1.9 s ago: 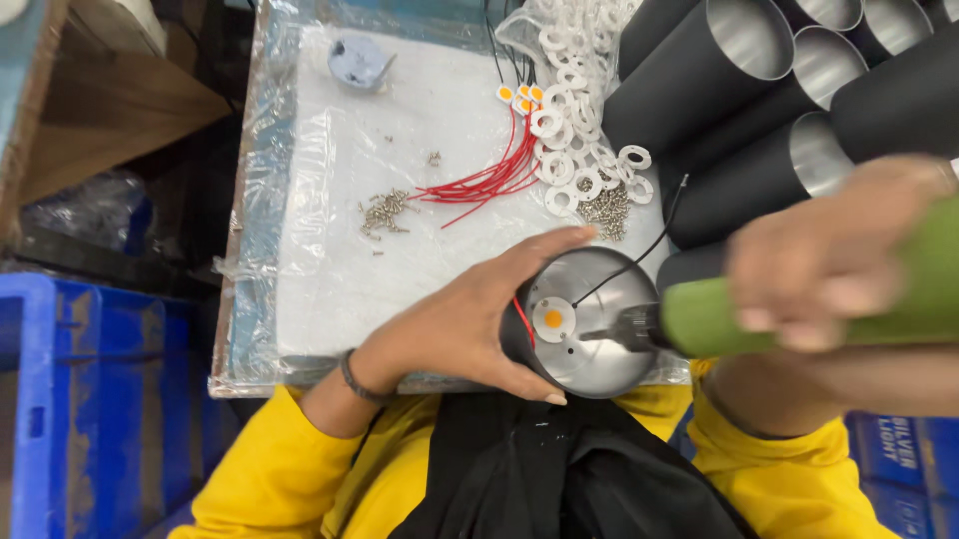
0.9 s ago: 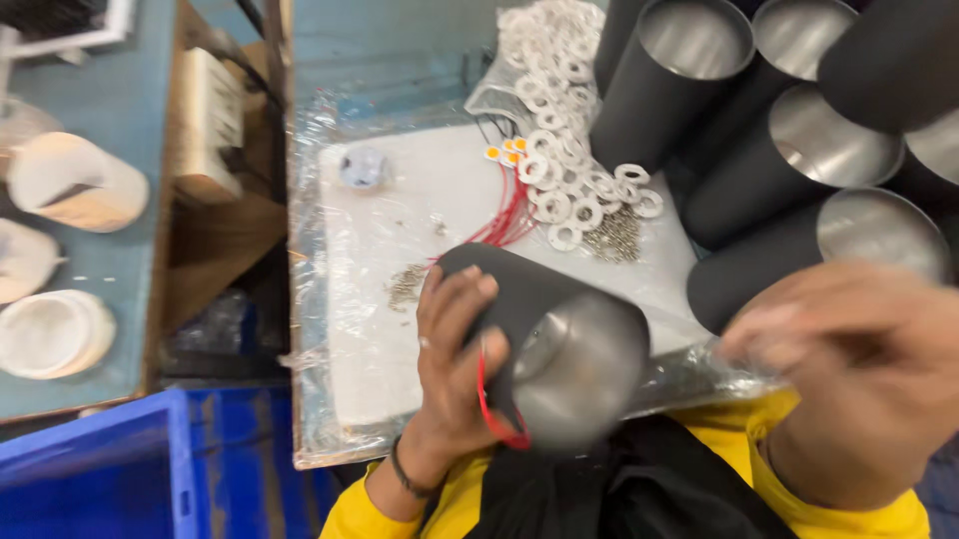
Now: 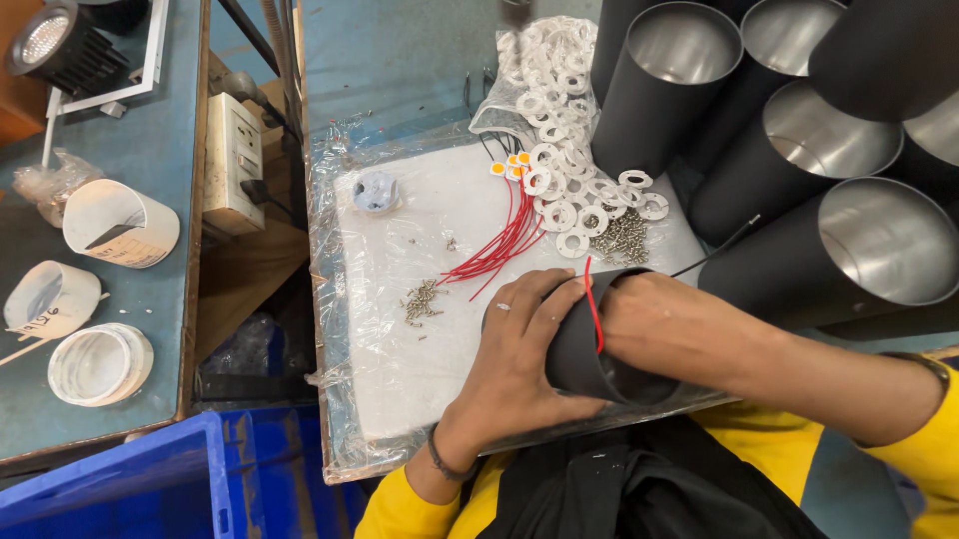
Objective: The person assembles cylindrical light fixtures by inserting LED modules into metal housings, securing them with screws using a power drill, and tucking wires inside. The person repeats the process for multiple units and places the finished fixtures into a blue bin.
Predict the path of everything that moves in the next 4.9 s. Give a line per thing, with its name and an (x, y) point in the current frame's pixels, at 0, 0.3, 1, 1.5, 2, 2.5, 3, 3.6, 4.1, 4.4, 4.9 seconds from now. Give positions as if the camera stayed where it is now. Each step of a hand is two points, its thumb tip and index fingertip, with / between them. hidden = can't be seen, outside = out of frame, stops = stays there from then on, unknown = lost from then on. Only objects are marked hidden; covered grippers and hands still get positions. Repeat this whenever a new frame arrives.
black cylindrical housing with LED: (602, 338) (601, 336) (591, 351) (583, 374) (598, 335) (594, 356) (606, 358) (581, 392) (580, 386) (583, 384) (631, 369)
left hand: (600, 403)/(578, 284) (604, 397)/(578, 280) (583, 420)/(542, 294) (583, 444)/(530, 314) (602, 429)/(558, 307) (595, 425)/(536, 299) (607, 428)/(562, 307) (592, 442)/(535, 331) (594, 444)/(535, 325) (598, 444)/(540, 324) (638, 440)/(615, 312)
right hand: (631, 337)/(626, 331) (641, 330)/(638, 327) (637, 340)/(647, 317) (696, 283)/(717, 273) (540, 401)/(541, 349) (687, 270)/(714, 227) (585, 368)/(588, 315) (619, 432)/(568, 384) (607, 422)/(570, 389) (609, 419)/(579, 392) (690, 421)/(678, 408)

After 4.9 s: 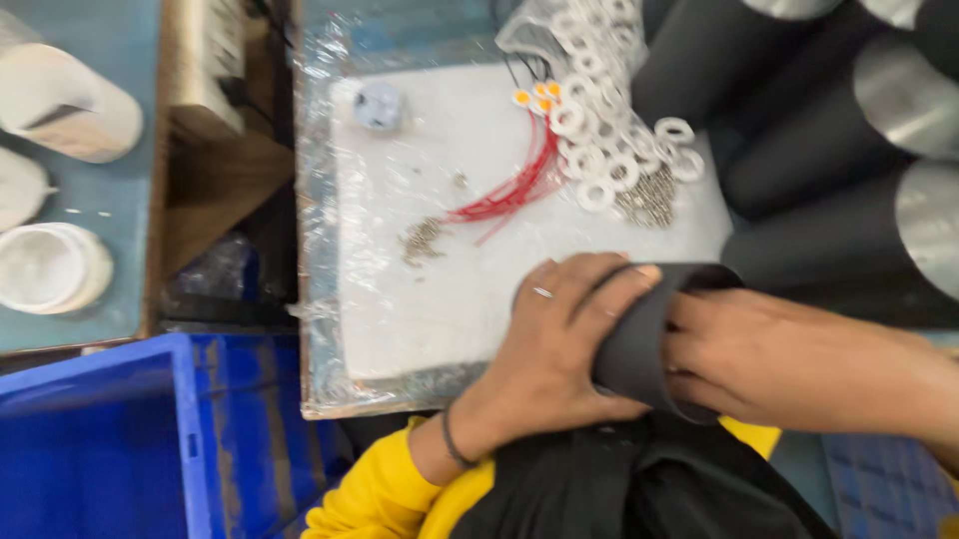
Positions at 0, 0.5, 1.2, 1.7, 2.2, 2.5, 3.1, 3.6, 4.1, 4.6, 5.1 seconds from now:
black cylindrical housing with LED: (647, 337) (652, 325) (656, 321) (650, 316) (640, 315) (627, 329) (588, 351) (595, 346) (594, 332) (603, 340) (465, 230)
left hand: (639, 408)/(644, 275) (659, 394)/(658, 269) (662, 394)/(669, 267) (656, 387)/(652, 263) (653, 387)/(634, 256) (623, 390)/(605, 262) (588, 407)/(551, 280) (592, 404)/(557, 278) (594, 397)/(557, 267) (601, 399)/(570, 274) (424, 264)/(433, 185)
right hand: (690, 394)/(680, 379) (711, 348)/(696, 325) (700, 349)/(691, 341) (692, 363)/(677, 343) (681, 343)/(662, 332) (627, 342)/(607, 322) (577, 380)/(563, 360) (594, 391)/(566, 369) (582, 360)/(571, 340) (588, 353)/(584, 344) (714, 318)/(703, 286)

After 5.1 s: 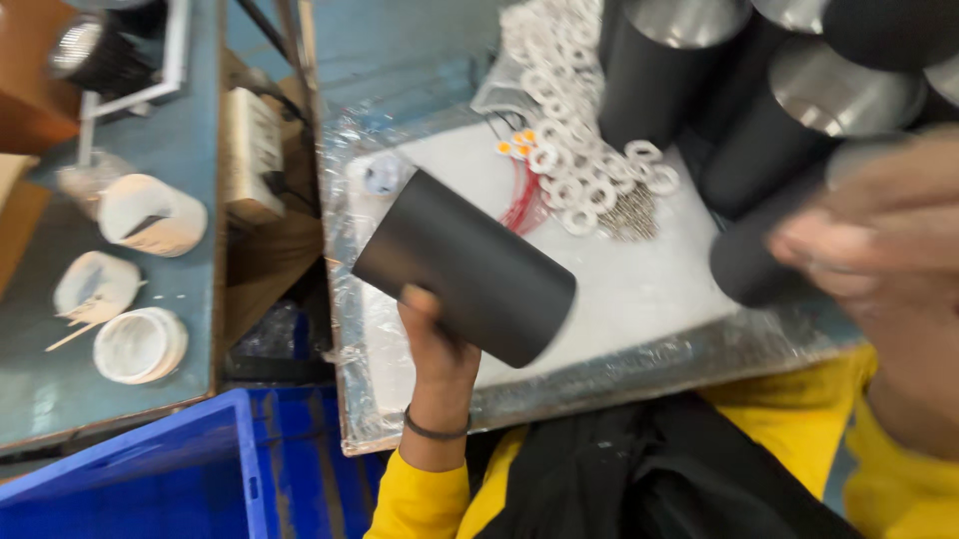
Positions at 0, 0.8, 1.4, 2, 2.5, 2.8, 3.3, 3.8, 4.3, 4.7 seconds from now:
black cylindrical housing with LED: (466, 266) (449, 251) (590, 288) (552, 330) (545, 337) (551, 340) (548, 337) (550, 341) (566, 335) (576, 336)
left hand: (430, 300)/(436, 232) (375, 267)/(424, 223) (602, 370)/(473, 247) (577, 385)/(497, 284) (571, 396)/(487, 288) (574, 397)/(495, 291) (575, 396)/(493, 291) (580, 398)/(499, 291) (590, 396)/(519, 283) (598, 391)/(538, 283)
right hand: (670, 306)/(652, 278) (527, 297)/(538, 284) (586, 299)/(575, 251) (559, 389)/(544, 381) (578, 338)/(538, 331) (581, 344)/(539, 325) (558, 350)/(560, 332) (560, 357)/(548, 342) (564, 366)/(553, 351) (576, 388)/(559, 366)

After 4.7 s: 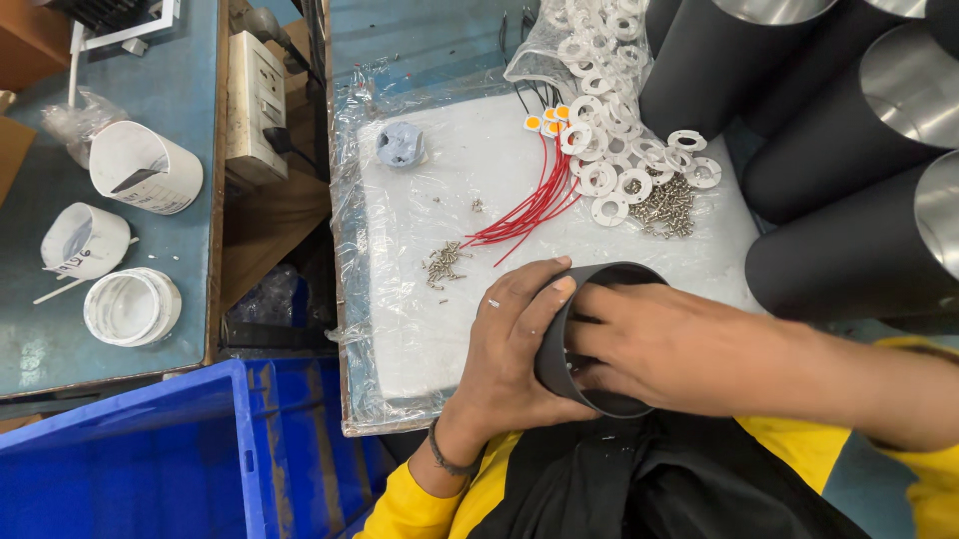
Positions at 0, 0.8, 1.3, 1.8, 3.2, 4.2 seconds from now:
black cylindrical housing with LED: (599, 338) (572, 331) (566, 333) (565, 339) (591, 326) (580, 315)
left hand: (614, 394)/(567, 280) (590, 395)/(524, 276) (584, 398)/(519, 278) (585, 399)/(520, 280) (612, 386)/(556, 273) (594, 374)/(528, 259)
right hand: (593, 390)/(576, 365) (587, 365)/(557, 339) (584, 355)/(566, 331) (579, 357)/(563, 341) (579, 359)/(572, 331) (586, 342)/(564, 319)

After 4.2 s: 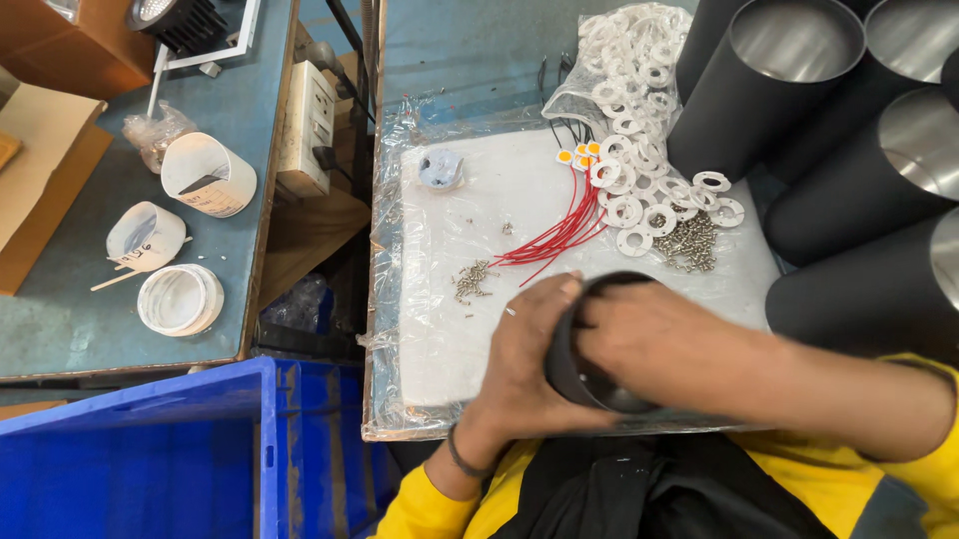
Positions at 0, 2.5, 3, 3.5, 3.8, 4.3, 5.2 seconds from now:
black cylindrical housing with LED: (602, 341) outside outside hidden hidden hidden hidden
empty black cylindrical housing: hidden hidden hidden outside outside outside (585, 366)
left hand: (612, 401)/(556, 283) outside outside (282, 381)/(251, 372) (368, 346)/(367, 285) (575, 374)/(576, 301) (566, 444)/(565, 292)

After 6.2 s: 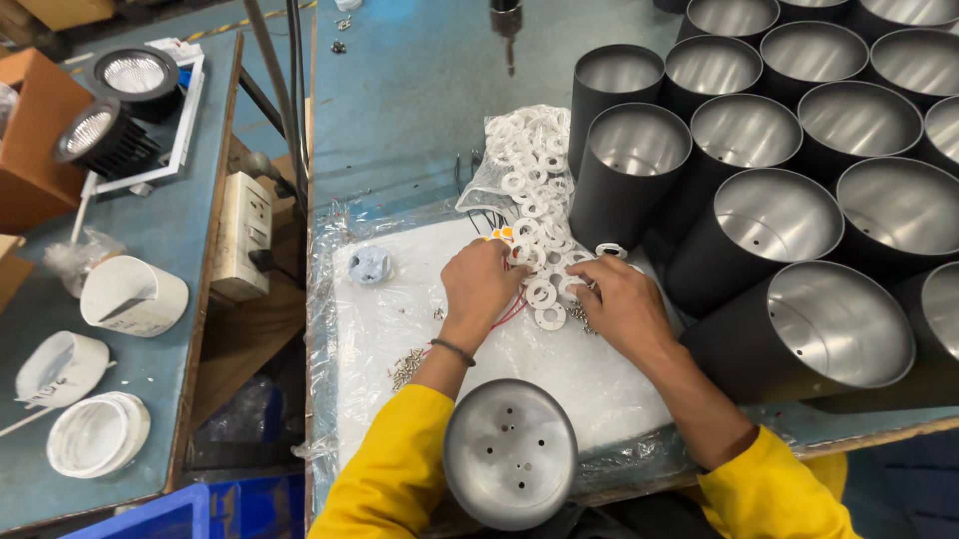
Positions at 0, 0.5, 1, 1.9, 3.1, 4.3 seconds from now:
LED chip with red and black wires: (483, 241) (483, 240) (469, 229) (402, 244) (402, 244) hidden
LED chip with red and black wires: hidden hidden (504, 230) (525, 283) (327, 241) (331, 239)
white plastic holder ring: (572, 284) (563, 284) (559, 279) (544, 288) (329, 238) (334, 238)
left hand: (534, 268)/(508, 257) (516, 256)/(500, 257) (454, 220)/(453, 201) (507, 288)/(519, 290) (326, 229)/(332, 234) (330, 244)/(339, 249)
right hand: (570, 288)/(572, 271) (560, 288)/(561, 270) (563, 280)/(561, 262) (561, 271)/(551, 274) (413, 246)/(414, 236) (390, 252)/(399, 248)

